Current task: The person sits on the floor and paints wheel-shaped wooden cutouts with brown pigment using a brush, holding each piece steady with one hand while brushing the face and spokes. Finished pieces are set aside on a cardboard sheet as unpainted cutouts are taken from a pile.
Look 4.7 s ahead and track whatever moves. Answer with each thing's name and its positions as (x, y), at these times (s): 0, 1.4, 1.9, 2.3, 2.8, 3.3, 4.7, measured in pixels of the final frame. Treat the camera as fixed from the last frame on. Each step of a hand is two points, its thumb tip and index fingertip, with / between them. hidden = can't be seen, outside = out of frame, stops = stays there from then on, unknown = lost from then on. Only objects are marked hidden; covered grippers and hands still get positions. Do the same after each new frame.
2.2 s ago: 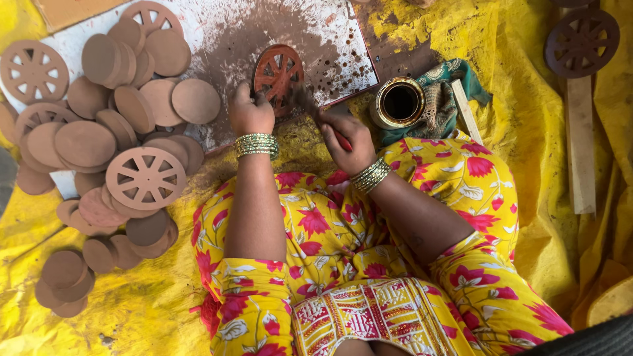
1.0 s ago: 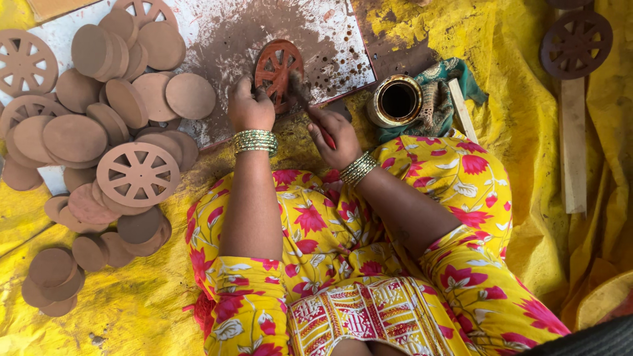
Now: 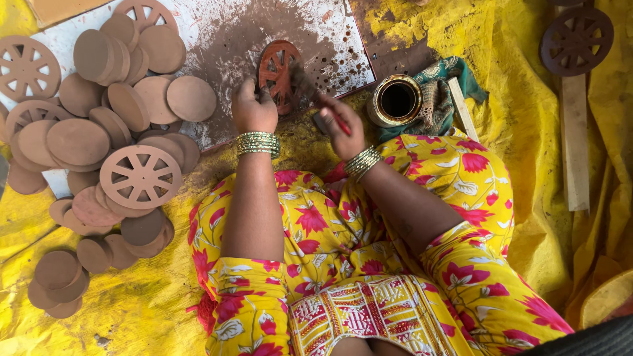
brown painted spoked wooden wheel: (280, 77) (283, 82) (276, 80) (280, 82) (287, 86) (275, 78) (271, 91)
red-handled paintbrush: (322, 102) (338, 93) (327, 101) (320, 113) (325, 132) (330, 111) (321, 110)
left hand: (264, 87)/(258, 75) (255, 93)/(249, 76) (258, 90)/(254, 79) (257, 80)/(250, 82) (263, 85)/(260, 78) (258, 88)/(248, 85) (250, 95)/(241, 86)
right hand: (323, 113)/(322, 98) (339, 97)/(338, 85) (329, 106)/(329, 94) (329, 121)/(322, 111) (330, 137)/(325, 132) (333, 121)/(330, 107) (323, 117)/(321, 104)

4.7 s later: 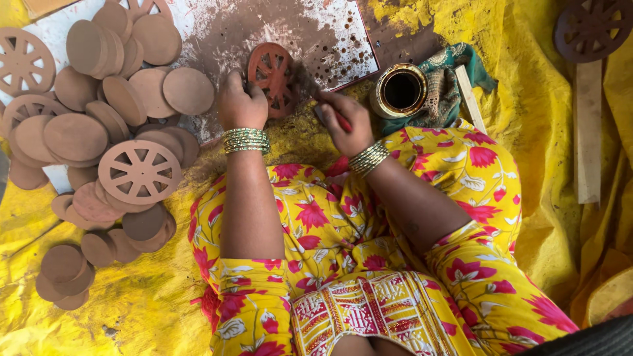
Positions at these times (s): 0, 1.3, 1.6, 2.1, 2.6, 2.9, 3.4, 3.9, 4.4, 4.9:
brown painted spoked wooden wheel: (272, 80) (275, 80) (278, 77) (279, 77) (280, 76) (281, 76) (285, 73) (289, 71) (270, 38) (213, 2)
red-handled paintbrush: (322, 100) (318, 123) (314, 106) (319, 109) (319, 109) (309, 139) (314, 128) (309, 122) (432, 92) (516, 90)
left hand: (250, 84)/(241, 76) (249, 87)/(241, 80) (258, 85)/(248, 89) (257, 82)/(249, 87) (255, 81)/(249, 83) (258, 84)/(251, 87) (263, 83)/(254, 78) (264, 79)/(256, 71) (235, 42)/(235, 35) (198, 35)/(205, 30)
right hand: (325, 107)/(323, 93) (320, 131)/(315, 123) (317, 119)/(315, 105) (328, 124)/(323, 110) (326, 125)/(322, 107) (314, 149)/(309, 137) (320, 142)/(314, 128) (317, 138)/(311, 124) (465, 105)/(452, 90) (541, 96)/(528, 82)

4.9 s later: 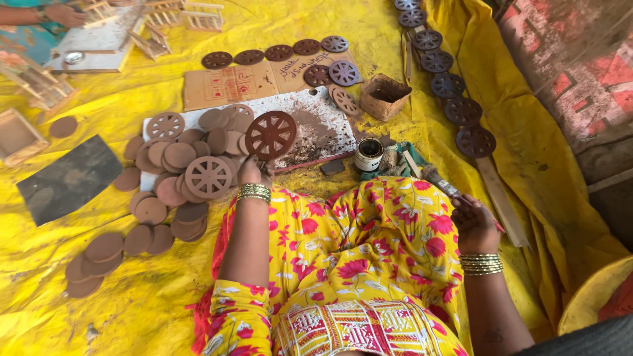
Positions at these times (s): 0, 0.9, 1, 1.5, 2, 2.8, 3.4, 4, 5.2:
brown painted spoked wooden wheel: (270, 135) (285, 119) (285, 133) (284, 170) (285, 180) (297, 188) (292, 189) stops
red-handled paintbrush: (462, 200) (484, 210) (474, 206) (379, 190) (339, 190) (327, 190) (329, 191) (328, 194) (321, 197)
left hand: (255, 150)/(260, 148) (270, 143)/(271, 137) (273, 151)/(276, 149) (272, 166)/(258, 161) (282, 192)/(272, 177) (288, 191)/(285, 182) (292, 195)/(283, 181) (290, 195)/(287, 184) (285, 194)/(285, 184)
right hand: (479, 203)/(468, 195) (503, 218)/(490, 207) (492, 212)/(481, 203) (382, 194)/(376, 186) (336, 183)/(328, 185) (331, 198)/(328, 186) (334, 198)/(330, 189) (332, 201)/(328, 190) (324, 206)/(321, 195)

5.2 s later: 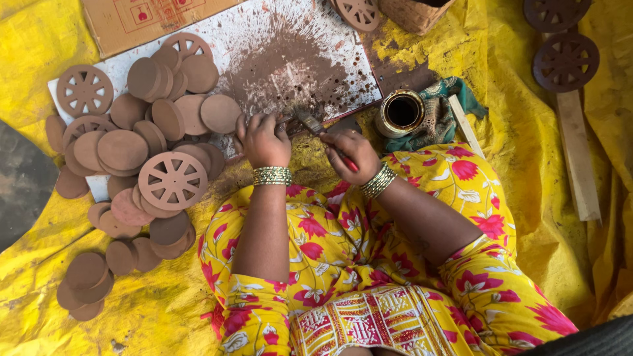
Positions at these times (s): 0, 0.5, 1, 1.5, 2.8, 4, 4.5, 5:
brown painted spoked wooden wheel: (285, 125) (292, 118) (287, 109) (285, 112) (291, 111) (295, 105) (299, 105) (293, 108)
red-handled paintbrush: (326, 138) (332, 126) (318, 141) (320, 138) (331, 132) (329, 131) (325, 140) (329, 134)
left hand: (280, 130)/(277, 118) (276, 121)/(269, 117) (272, 117)/(266, 109) (270, 117)/(264, 114) (281, 113)/(272, 110) (282, 113)/(275, 102) (288, 117)/(282, 109) (285, 117)/(277, 110)
right hand: (332, 150)/(326, 137) (336, 136)/(333, 124) (323, 145)/(316, 139) (326, 140)/(319, 135) (337, 130)/(331, 126) (335, 137)/(328, 129) (329, 152)/(322, 137) (331, 142)/(325, 130)

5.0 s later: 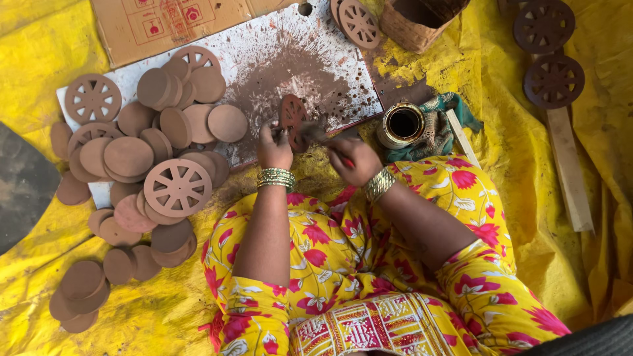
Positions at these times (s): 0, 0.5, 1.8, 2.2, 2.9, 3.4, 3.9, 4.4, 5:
brown painted spoked wooden wheel: (293, 122) (299, 118) (306, 118) (302, 118) (301, 121) (291, 124) stops
red-handled paintbrush: (328, 146) (331, 146) (324, 150) (326, 144) (335, 144) (334, 135) (315, 160) (315, 163) (313, 166)
left hand: (285, 130)/(277, 122) (293, 130)/(284, 118) (297, 134)/(292, 121) (289, 132)/(280, 117) (285, 134)/(279, 119) (276, 134)/(272, 124) (269, 132)/(263, 126) (271, 131)/(265, 125) (270, 131)/(260, 127)
right hand: (331, 155)/(325, 143) (332, 157)/(328, 145) (326, 159)/(324, 150) (328, 151)/(325, 141) (339, 146)/(336, 141) (336, 137)/(332, 134) (323, 164)/(316, 157) (321, 165)/(313, 159) (317, 168)/(311, 163)

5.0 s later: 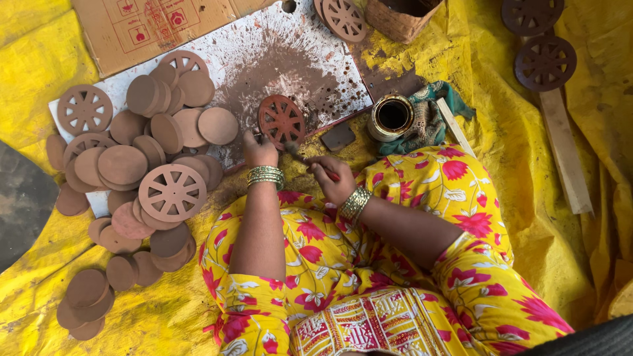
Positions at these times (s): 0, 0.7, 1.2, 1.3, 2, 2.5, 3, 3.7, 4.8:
brown painted spoked wooden wheel: (282, 122) (279, 124) (289, 124) (290, 123) (286, 127) (288, 119) (293, 114) (286, 113) (283, 113)
red-handled paintbrush: (311, 163) (342, 127) (333, 118) (330, 120) (310, 132) (318, 134) (330, 149) (329, 142) (325, 144)
left hand: (266, 131)/(256, 128) (264, 124)/(247, 111) (277, 125)/(274, 123) (277, 126)/(275, 122) (272, 130)/(270, 126) (278, 120)/(272, 118) (287, 116)/(277, 109) (279, 121)/(270, 112) (277, 123)/(268, 112)
right hand: (315, 165)/(308, 161) (350, 127)/(342, 122) (331, 117)/(328, 109) (328, 119)/(327, 110) (312, 143)/(307, 127) (321, 138)/(320, 132) (336, 144)/(325, 145) (336, 136)/(324, 137) (328, 141)/(318, 142)

